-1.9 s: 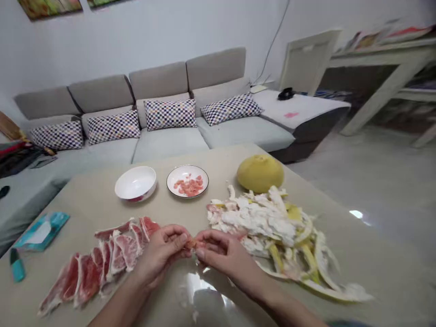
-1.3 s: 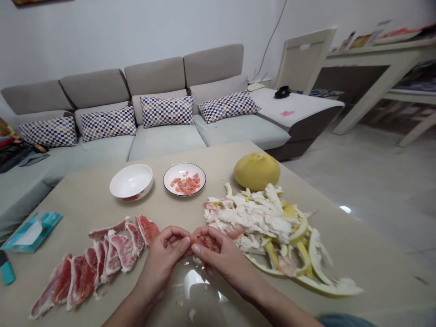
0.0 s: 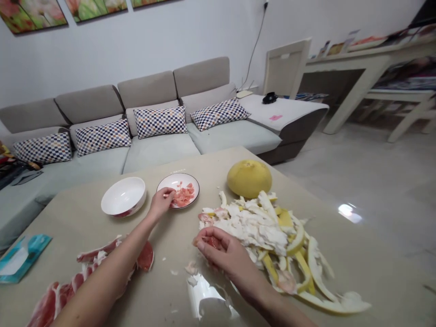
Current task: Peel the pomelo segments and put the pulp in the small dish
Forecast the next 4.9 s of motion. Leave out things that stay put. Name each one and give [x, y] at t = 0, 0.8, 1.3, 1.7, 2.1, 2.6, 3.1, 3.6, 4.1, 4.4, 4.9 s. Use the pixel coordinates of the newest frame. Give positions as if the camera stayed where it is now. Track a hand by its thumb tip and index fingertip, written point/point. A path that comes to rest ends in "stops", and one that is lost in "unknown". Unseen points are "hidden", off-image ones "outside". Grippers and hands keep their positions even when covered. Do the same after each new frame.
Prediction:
small pink pomelo pulp piece: [213, 243] [217, 236] [201, 245] [187, 259] [185, 264] [188, 244] hidden hidden hidden hidden hidden
pink pomelo segment with membrane: [146, 256] [146, 256] [146, 256] [146, 256] [146, 256] [146, 256] [146, 256] [146, 256] [122, 267] [124, 257] [93, 311]
right hand: [195, 241]/[198, 244] [219, 215]/[208, 221] [211, 233]/[195, 226] [188, 266]/[188, 254] [186, 272]/[183, 261] [185, 233]/[183, 236] unknown

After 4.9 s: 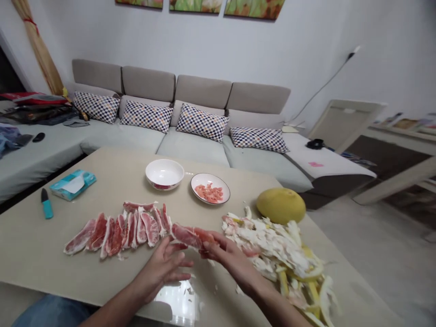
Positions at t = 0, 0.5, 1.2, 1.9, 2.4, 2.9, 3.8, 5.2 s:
pink pomelo segment with membrane: [189, 236] [209, 238] [217, 243] [214, 258] [204, 257] [205, 257] [214, 249] [182, 272]
left hand: [184, 251]/[181, 237] [192, 250]/[195, 244] [186, 254]/[192, 258] [197, 283]/[202, 268] [192, 282]/[199, 261] [194, 278]/[198, 264] [180, 255]/[186, 253] [188, 260]/[190, 260]
right hand: [203, 241]/[195, 234] [217, 257]/[211, 243] [217, 251]/[212, 253] [209, 267]/[207, 258] [214, 255]/[209, 267] [215, 254]/[208, 266] [208, 263]/[206, 284] [206, 262]/[203, 253]

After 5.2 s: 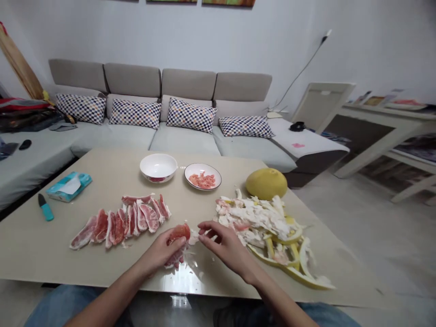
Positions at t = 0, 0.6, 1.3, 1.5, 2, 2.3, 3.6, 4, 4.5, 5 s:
pink pomelo segment with membrane: [178, 240] [175, 243] [178, 249] [177, 248] [170, 239] [169, 246] hidden [158, 244] stops
small pink pomelo pulp piece: hidden hidden hidden hidden [196, 226] [202, 229] [198, 228] [198, 204] [206, 183] [210, 174]
left hand: [186, 237]/[188, 238] [182, 244]/[185, 247] [184, 250]/[181, 258] [183, 251]/[184, 255] [175, 239]/[177, 236] [171, 239]/[169, 242] [182, 232]/[184, 220] [198, 199]/[196, 201] [206, 181]/[204, 182] [209, 171]/[207, 171]
right hand: [201, 236]/[199, 230] [181, 235]/[179, 237] [182, 234]/[182, 243] [185, 229]/[184, 240] [197, 220]/[194, 228] [204, 222]/[201, 231] [198, 224]/[195, 226] [201, 203]/[196, 205] [208, 182]/[203, 184] [212, 173]/[210, 172]

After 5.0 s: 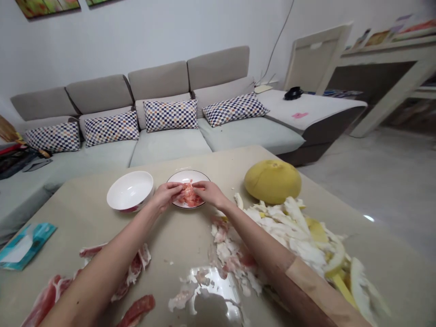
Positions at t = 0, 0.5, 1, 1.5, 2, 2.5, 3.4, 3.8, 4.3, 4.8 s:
pink pomelo segment with membrane: [138, 311] [138, 311] [138, 311] [138, 311] [140, 309] [143, 308] [136, 299] [121, 296] [129, 297] [151, 310]
left hand: [186, 187]/[185, 186] [184, 194]/[183, 191] [180, 187]/[181, 187] [149, 234]/[156, 232] outside/[145, 312] [132, 322]/[143, 316] [132, 318]/[140, 283] [113, 313]/[124, 276] [119, 315]/[131, 279] outside/[151, 308]
right hand: [192, 187]/[190, 186] [182, 191]/[184, 196] [192, 195]/[188, 191] [166, 262]/[164, 264] [188, 198]/[187, 198] [185, 308]/[179, 302] [169, 321]/[167, 308] outside [183, 209]/[182, 208] outside/[152, 311]

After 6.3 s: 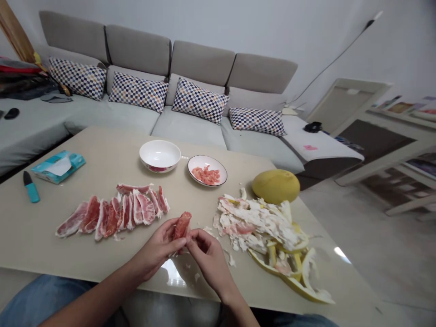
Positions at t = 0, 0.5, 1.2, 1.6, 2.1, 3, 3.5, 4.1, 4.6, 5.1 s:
pink pomelo segment with membrane: [181, 230] [180, 230] [182, 245] [185, 249] [181, 235] [183, 244] [185, 247] [170, 239] [166, 239] hidden
large red pomelo pulp chunk: hidden hidden hidden hidden hidden hidden hidden [213, 228] [194, 228] [191, 236]
left hand: [187, 239]/[186, 219] [183, 236]/[185, 215] [187, 256]/[187, 222] [187, 261]/[191, 228] [184, 244]/[184, 222] [188, 255]/[185, 230] [190, 260]/[188, 232] [182, 245]/[183, 228] [168, 239]/[173, 233] [172, 230]/[177, 223]
right hand: [184, 236]/[185, 245] [190, 237]/[190, 246] [191, 250]/[187, 232] [190, 256]/[186, 236] [229, 220]/[227, 230] [189, 243]/[184, 240] [196, 237]/[187, 245] [217, 216]/[207, 219] [198, 218]/[188, 221] [191, 226]/[184, 222]

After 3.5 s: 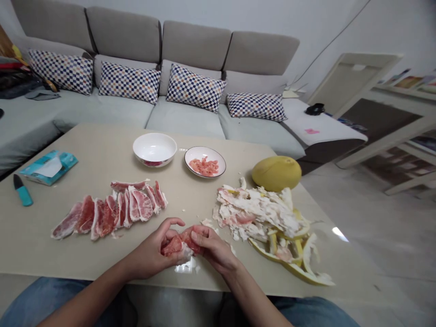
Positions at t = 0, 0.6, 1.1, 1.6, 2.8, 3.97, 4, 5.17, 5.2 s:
pink pomelo segment with membrane: [181, 243] [166, 236] [163, 236] hidden hidden [155, 226] [155, 226] hidden hidden
large red pomelo pulp chunk: hidden [211, 222] [192, 223] [188, 231] [179, 229] [192, 236] [193, 236] [179, 225] [179, 225]
left hand: [187, 256]/[185, 228] [179, 241]/[180, 223] [166, 235]/[171, 228] [168, 227]/[174, 219] [178, 234]/[179, 224] [197, 244]/[194, 233] [197, 244]/[194, 234] [181, 226]/[182, 217] [181, 226]/[182, 217]
right hand: [193, 233]/[184, 240] [215, 209]/[205, 213] [196, 213]/[185, 216] [187, 222]/[181, 217] [221, 230]/[216, 232] [200, 244]/[198, 239] [202, 244]/[198, 239] [211, 169]/[211, 167] [211, 169]/[211, 168]

